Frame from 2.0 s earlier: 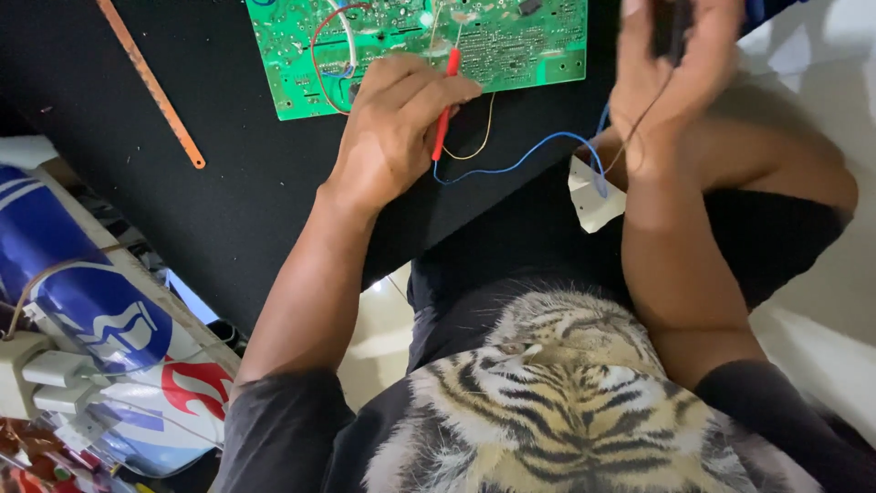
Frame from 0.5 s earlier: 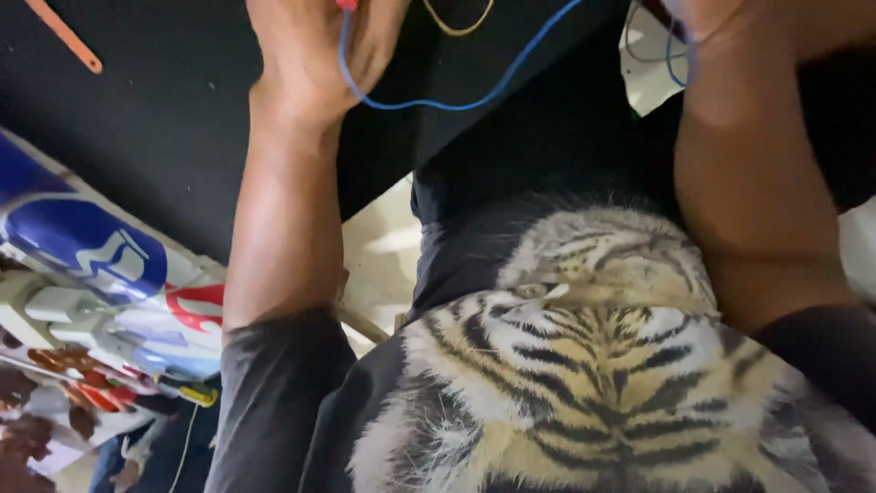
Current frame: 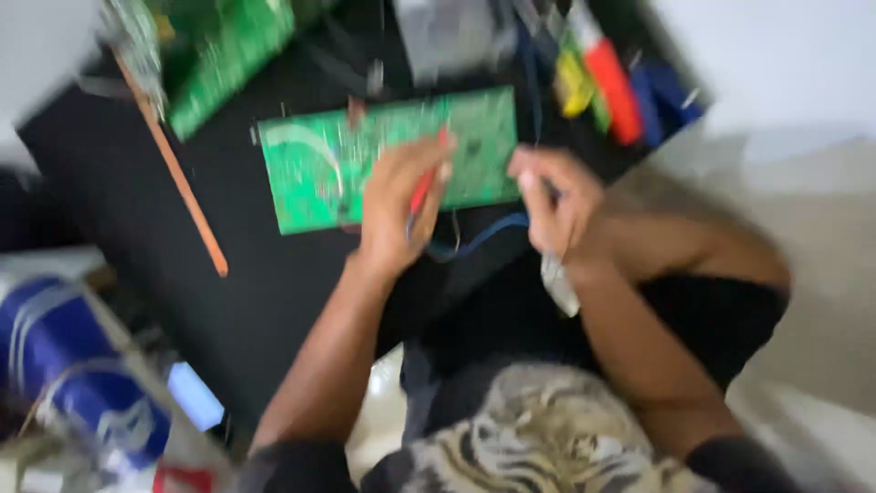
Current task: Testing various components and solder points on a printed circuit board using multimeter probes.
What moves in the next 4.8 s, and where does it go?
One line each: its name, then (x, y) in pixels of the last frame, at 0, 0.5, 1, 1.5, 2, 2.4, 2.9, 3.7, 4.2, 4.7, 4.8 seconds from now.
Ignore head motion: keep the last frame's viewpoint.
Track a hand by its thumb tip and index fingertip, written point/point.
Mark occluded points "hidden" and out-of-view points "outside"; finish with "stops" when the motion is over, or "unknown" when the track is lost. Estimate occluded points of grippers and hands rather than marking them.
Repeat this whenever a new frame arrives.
red multimeter probe: (428, 178) (493, 176) (438, 172) (456, 173) (454, 167) (439, 162) stops
black multimeter probe: (545, 185) (555, 169) (565, 153) stops
left hand: (447, 175)/(454, 141) (517, 176)/(527, 149) (466, 165)/(467, 135) (478, 173)/(481, 152) (474, 168)/(475, 151) (460, 159)/(459, 148) stops
right hand: (531, 171)/(525, 158) (627, 157)/(623, 138) (547, 148)/(551, 130) (547, 152)/(557, 145) (538, 155)/(542, 151) stops

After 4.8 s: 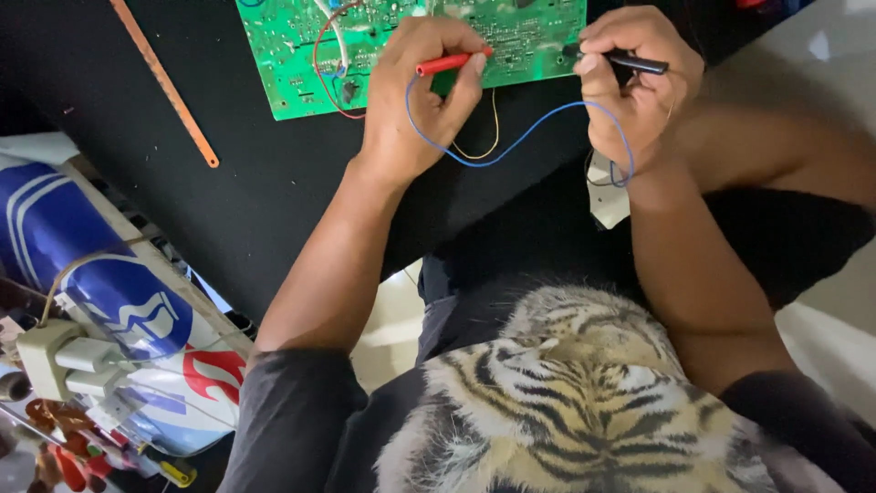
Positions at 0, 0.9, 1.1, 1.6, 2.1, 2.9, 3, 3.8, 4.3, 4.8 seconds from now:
black multimeter probe: (619, 59) (624, 65) (623, 61) (607, 66) (583, 73) stops
right hand: (582, 54)/(588, 48) (586, 57)/(591, 53) (584, 55)/(593, 51) (575, 60)/(581, 52) (556, 79)/(560, 60) stops

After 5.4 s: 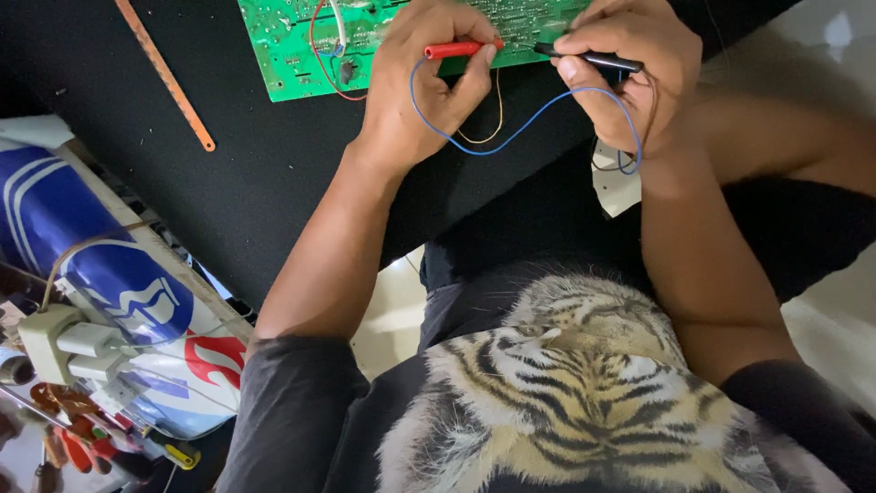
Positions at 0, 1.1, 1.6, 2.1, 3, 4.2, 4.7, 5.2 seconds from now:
red multimeter probe: (463, 49) (463, 50) (462, 50) (463, 52) (486, 58) (497, 60) (507, 61) (510, 64)
black multimeter probe: (589, 58) (587, 58) (588, 57) (587, 58) (630, 45) (630, 44) (627, 30) (625, 31)
left hand: (490, 53)/(483, 40) (491, 55)/(484, 40) (489, 55)/(485, 42) (491, 57)/(485, 42) (518, 70)/(510, 45) (518, 71)/(523, 41) (522, 72)/(533, 33) (523, 77)/(534, 39)
right hand: (560, 63)/(562, 45) (552, 61)/(558, 47) (557, 65)/(559, 45) (557, 62)/(561, 46) (597, 40)/(609, 30) (600, 33)/(608, 28) (598, 24)/(605, 13) (594, 23)/(603, 14)

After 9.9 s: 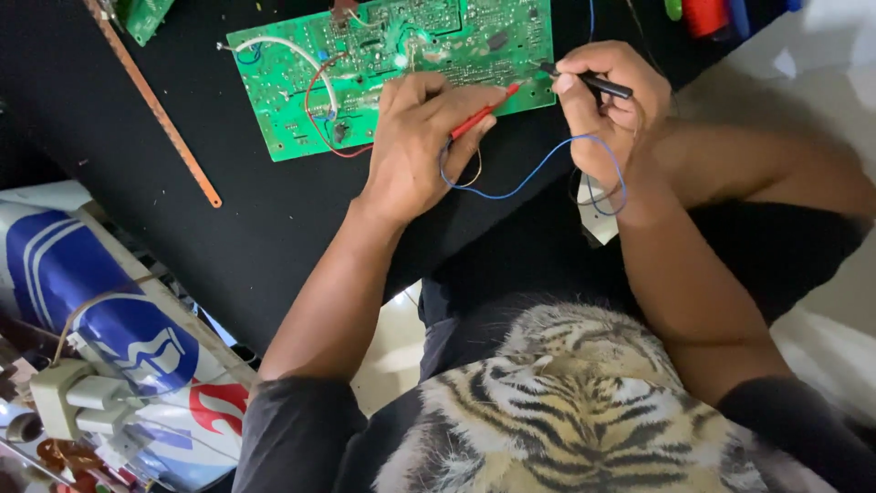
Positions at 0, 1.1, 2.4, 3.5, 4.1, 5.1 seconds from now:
red multimeter probe: (485, 111) (488, 113) (491, 112) (489, 98) stops
left hand: (490, 125)/(500, 93) (496, 128)/(502, 94) (497, 125)/(505, 91) (492, 113)/(502, 71) stops

